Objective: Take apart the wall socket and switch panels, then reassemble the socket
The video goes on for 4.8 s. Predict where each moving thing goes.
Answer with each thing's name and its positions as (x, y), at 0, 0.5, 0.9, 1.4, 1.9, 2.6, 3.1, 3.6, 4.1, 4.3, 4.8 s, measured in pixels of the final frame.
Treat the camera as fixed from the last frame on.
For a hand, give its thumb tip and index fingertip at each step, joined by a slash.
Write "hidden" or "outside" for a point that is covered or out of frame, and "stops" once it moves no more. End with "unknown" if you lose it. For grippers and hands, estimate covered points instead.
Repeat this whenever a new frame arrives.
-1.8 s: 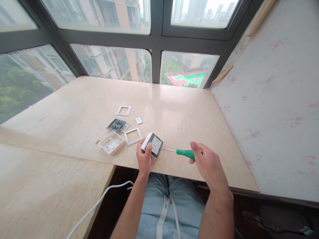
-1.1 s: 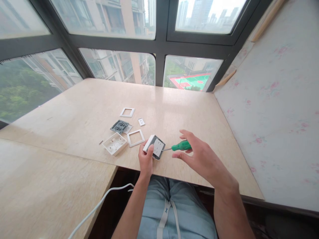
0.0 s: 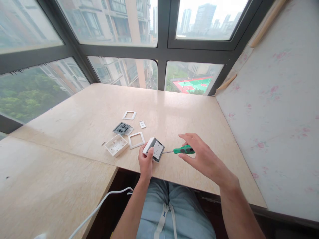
green-handled screwdriver: (180, 151) (181, 150) (181, 150) (180, 149) (179, 149) (174, 143) stops
left hand: (152, 147)/(148, 144) (152, 147)/(148, 144) (151, 146)/(147, 143) (149, 147)/(146, 143) (149, 147)/(146, 143) (146, 147)/(143, 144) stops
right hand: (182, 151)/(179, 136) (184, 152)/(179, 138) (182, 142)/(185, 140) (180, 141)/(185, 136) (180, 140)/(184, 137) (176, 146)/(173, 130) (176, 145)/(173, 129) (175, 146)/(172, 127) (171, 144)/(171, 127) (175, 135)/(179, 135) (174, 136)/(176, 131)

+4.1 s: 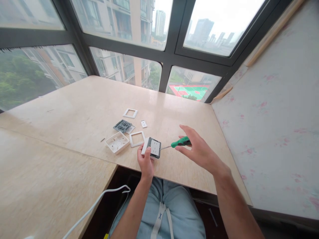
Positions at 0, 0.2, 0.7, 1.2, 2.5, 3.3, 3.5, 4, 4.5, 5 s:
green-handled screwdriver: (177, 143) (179, 145) (178, 144) (178, 144) (187, 141) (182, 145) (179, 145) (175, 144) stops
grey socket module with white face: (155, 148) (155, 148) (155, 148) (154, 147) (148, 142) (141, 142) (144, 143) (151, 141) (154, 144) (154, 141)
white plastic mounting box: (146, 146) (146, 145) (145, 146) (145, 146) (149, 152) (142, 153) (145, 153) (143, 146) (149, 145) (148, 143)
left hand: (149, 146)/(145, 143) (149, 146)/(145, 143) (149, 146)/(144, 144) (149, 147)/(144, 144) (141, 148)/(144, 141) (131, 142)/(142, 136) (133, 142)/(138, 137) (145, 140)/(144, 133) (152, 143)/(145, 133) (151, 139)/(142, 133)
right hand: (178, 144)/(179, 128) (182, 136)/(184, 137) (181, 137)/(181, 132) (182, 132)/(188, 142) (193, 144)/(192, 145) (186, 148)/(187, 146) (179, 147)/(181, 146) (153, 147)/(155, 135) (154, 145)/(149, 137) (154, 147)/(153, 138)

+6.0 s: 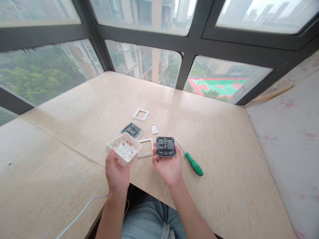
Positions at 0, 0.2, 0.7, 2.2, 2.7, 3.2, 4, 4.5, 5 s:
grey socket module with white face: (165, 147) (162, 147) (160, 148) (161, 145) (174, 148) (166, 136) (157, 130) stops
white plastic mounting box: (124, 149) (116, 151) (90, 161) (94, 158) stops
left hand: (113, 148)/(118, 140) (100, 150)/(112, 143) (86, 161)/(88, 156) (116, 171)/(110, 164) (149, 173)/(152, 168) (156, 169)/(160, 163) stops
right hand: (173, 145)/(159, 141) (169, 145)/(155, 141) (167, 146)/(155, 142) (169, 143)/(156, 140) (178, 151)/(176, 142) (163, 141)/(167, 128) (157, 138)/(163, 127) (205, 165)/(208, 168) (219, 175)/(217, 178)

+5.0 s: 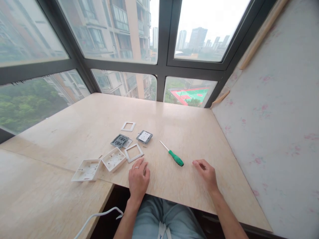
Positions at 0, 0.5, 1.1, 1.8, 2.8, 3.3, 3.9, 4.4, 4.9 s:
green-handled screwdriver: (173, 155) (173, 155) (173, 155) (173, 155) (151, 160) (141, 157) stops
left hand: (146, 167)/(148, 163) (146, 167)/(148, 163) (146, 168)/(148, 163) (146, 169)/(147, 162) (146, 167)/(143, 161) (140, 168)/(140, 161) (140, 169)/(142, 164) (147, 173)/(151, 169) (169, 170)/(172, 169)
right hand: (194, 162)/(195, 166) (195, 161)/(196, 167) (192, 166)/(194, 157) (191, 168)/(193, 158) (156, 169)/(152, 160) (158, 169)/(153, 165) (176, 171)/(171, 172) (199, 165)/(196, 167) (206, 163)/(203, 167)

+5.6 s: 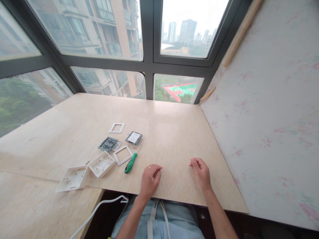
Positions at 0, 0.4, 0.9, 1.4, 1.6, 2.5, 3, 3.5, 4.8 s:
white plastic mounting box: (72, 179) (72, 179) (72, 179) (72, 179) (72, 179) (72, 182) (67, 184) (111, 165) (182, 172)
left hand: (158, 170)/(162, 170) (158, 171)/(162, 170) (159, 171)/(162, 170) (159, 171)/(162, 171) (158, 171)/(161, 171) (86, 185)/(44, 194) (79, 187)/(29, 198) (118, 177)/(82, 173) (175, 177)/(174, 160)
right hand: (193, 159)/(191, 163) (194, 160)/(192, 164) (201, 160)/(200, 168) (197, 163)/(193, 166) (193, 164)/(190, 167) (188, 167)/(189, 167) (187, 167)/(189, 167) (187, 166)/(187, 167) (188, 169)/(185, 162)

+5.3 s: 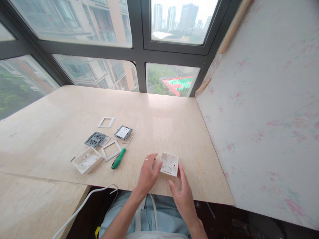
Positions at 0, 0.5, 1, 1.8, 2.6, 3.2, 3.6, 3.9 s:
left hand: (159, 162)/(158, 155) (162, 171)/(159, 157) (159, 172)/(160, 160) (158, 170)/(159, 160) stops
right hand: (172, 180)/(179, 165) (174, 172)/(176, 160) (167, 170)/(175, 157) (171, 170)/(175, 158) (175, 170)/(175, 159) (175, 170)/(175, 159) (176, 169)/(175, 159) (178, 168)/(177, 159)

